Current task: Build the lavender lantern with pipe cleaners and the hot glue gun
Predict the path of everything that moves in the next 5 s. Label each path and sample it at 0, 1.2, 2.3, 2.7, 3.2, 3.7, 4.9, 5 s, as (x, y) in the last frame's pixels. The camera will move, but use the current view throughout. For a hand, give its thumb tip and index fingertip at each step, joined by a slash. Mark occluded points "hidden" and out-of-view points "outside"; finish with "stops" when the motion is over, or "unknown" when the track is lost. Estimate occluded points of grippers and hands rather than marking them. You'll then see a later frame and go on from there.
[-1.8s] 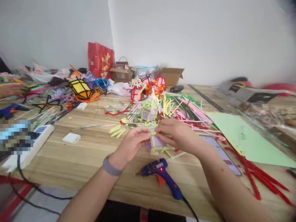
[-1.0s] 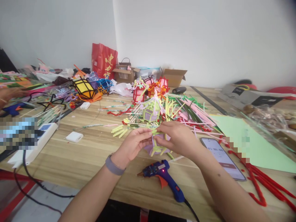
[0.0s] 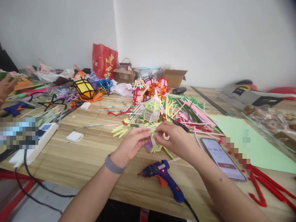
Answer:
right hand: (157, 135)/(156, 137) (157, 132)/(158, 138) (157, 133)/(157, 139) (158, 133)/(157, 138) (158, 132)/(157, 135) (155, 134)/(155, 136) (159, 132)/(153, 130) (159, 131)/(153, 132)

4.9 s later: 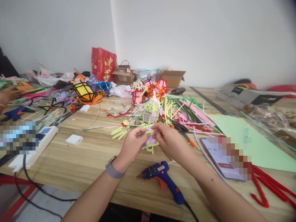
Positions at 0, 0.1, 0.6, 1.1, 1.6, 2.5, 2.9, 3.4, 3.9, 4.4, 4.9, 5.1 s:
lavender lantern with light green pipe cleaner frame: (150, 141) (151, 141) (153, 138) (151, 140) (152, 141) (151, 139) (151, 139) (150, 137) (150, 137) (152, 138) (154, 133) (154, 134)
right hand: (158, 133)/(151, 131) (157, 132)/(151, 133) (165, 125)/(160, 124) (156, 134)/(155, 135) (156, 132)/(155, 134) (155, 132)/(156, 135) (155, 132)/(156, 135) (155, 131)/(156, 133) (155, 130)/(156, 133) (159, 134)/(151, 132) (165, 135)/(160, 133) (165, 138)/(159, 135)

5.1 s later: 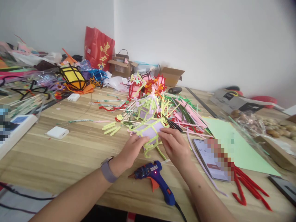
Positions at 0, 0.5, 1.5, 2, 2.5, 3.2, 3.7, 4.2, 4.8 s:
lavender lantern with light green pipe cleaner frame: (150, 133) (149, 136) (149, 136) (150, 137) (148, 133) (145, 129) (141, 127) (142, 127) (143, 128)
blue hot glue gun: (154, 173) (154, 173) (154, 173) (154, 173) (154, 173) (154, 173) (167, 174) (179, 140) (173, 141)
left hand: (149, 137)/(149, 139) (155, 140)/(156, 134) (152, 141)/(153, 135) (153, 140)/(154, 134) (154, 139)/(154, 131) (148, 133)/(149, 122) (144, 128)/(144, 120) (147, 131)/(147, 121) (150, 134)/(150, 121)
right hand: (162, 138)/(156, 134) (158, 140)/(154, 136) (158, 138)/(156, 132) (164, 134)/(162, 127) (158, 137)/(156, 133) (160, 152)/(164, 157) (172, 188)/(172, 185) (174, 144)/(170, 146) (166, 143)/(166, 151)

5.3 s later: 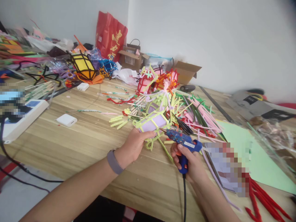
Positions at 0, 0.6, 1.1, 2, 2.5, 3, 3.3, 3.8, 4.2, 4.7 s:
lavender lantern with light green pipe cleaner frame: (153, 126) (153, 126) (154, 126) (154, 126) (153, 127) (149, 122) (150, 121) (156, 128) (158, 134) (159, 135)
blue hot glue gun: (185, 144) (185, 144) (185, 144) (185, 144) (186, 144) (183, 157) (163, 170) stops
left hand: (161, 133)/(161, 120) (160, 133)/(162, 123) (161, 133)/(162, 123) (160, 133)/(161, 121) (160, 133)/(161, 119) (156, 126)/(154, 117) (155, 126)/(153, 116) (160, 132)/(161, 121) (160, 131)/(162, 128) (158, 129)/(161, 129)
right hand: (176, 145)/(175, 152) (176, 144)/(176, 154) (175, 144)/(177, 154) (175, 144)/(178, 157) (176, 143)/(177, 156) (180, 163)/(169, 164) (159, 173)/(156, 173) (171, 133)/(168, 131) (171, 136)/(168, 135) (172, 138)/(168, 136)

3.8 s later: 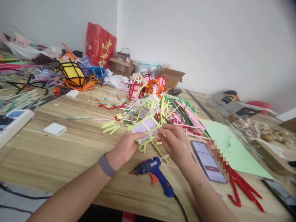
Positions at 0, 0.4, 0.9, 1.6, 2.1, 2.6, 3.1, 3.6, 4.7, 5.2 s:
lavender lantern with light green pipe cleaner frame: (147, 130) (149, 136) (150, 137) (151, 137) (151, 138) stops
left hand: (150, 133)/(151, 123) (150, 133)/(153, 130) (149, 130)/(152, 130) (150, 131)/(152, 131) (151, 132)/(151, 133) (151, 134)/(154, 134) (151, 134)/(156, 133) (152, 134)/(157, 133) stops
right hand: (160, 134)/(158, 132) (160, 137)/(158, 136) (162, 138)/(158, 136) (162, 138)/(159, 137) (163, 138)/(158, 138) (162, 138)/(158, 138) (161, 139)/(158, 138) stops

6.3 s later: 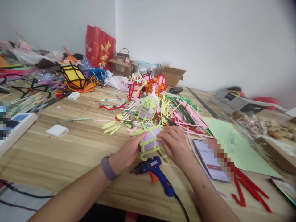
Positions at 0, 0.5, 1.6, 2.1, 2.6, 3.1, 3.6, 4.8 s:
lavender lantern with light green pipe cleaner frame: (150, 140) (151, 140) (151, 140) (151, 140) (151, 139) (151, 138) (152, 138) (151, 128)
left hand: (149, 131)/(156, 134) (149, 131)/(156, 134) (148, 130)/(156, 132) (149, 130)/(157, 132) (148, 128)/(157, 131) (146, 126)/(156, 129) (149, 127)/(157, 130) (147, 136)/(145, 137)
right hand: (160, 137)/(157, 138) (159, 138)/(158, 139) (159, 138)/(158, 140) (159, 138)/(158, 139) (159, 137)/(159, 136) (164, 133)/(164, 131) (164, 131)/(165, 131) (166, 133)/(169, 132)

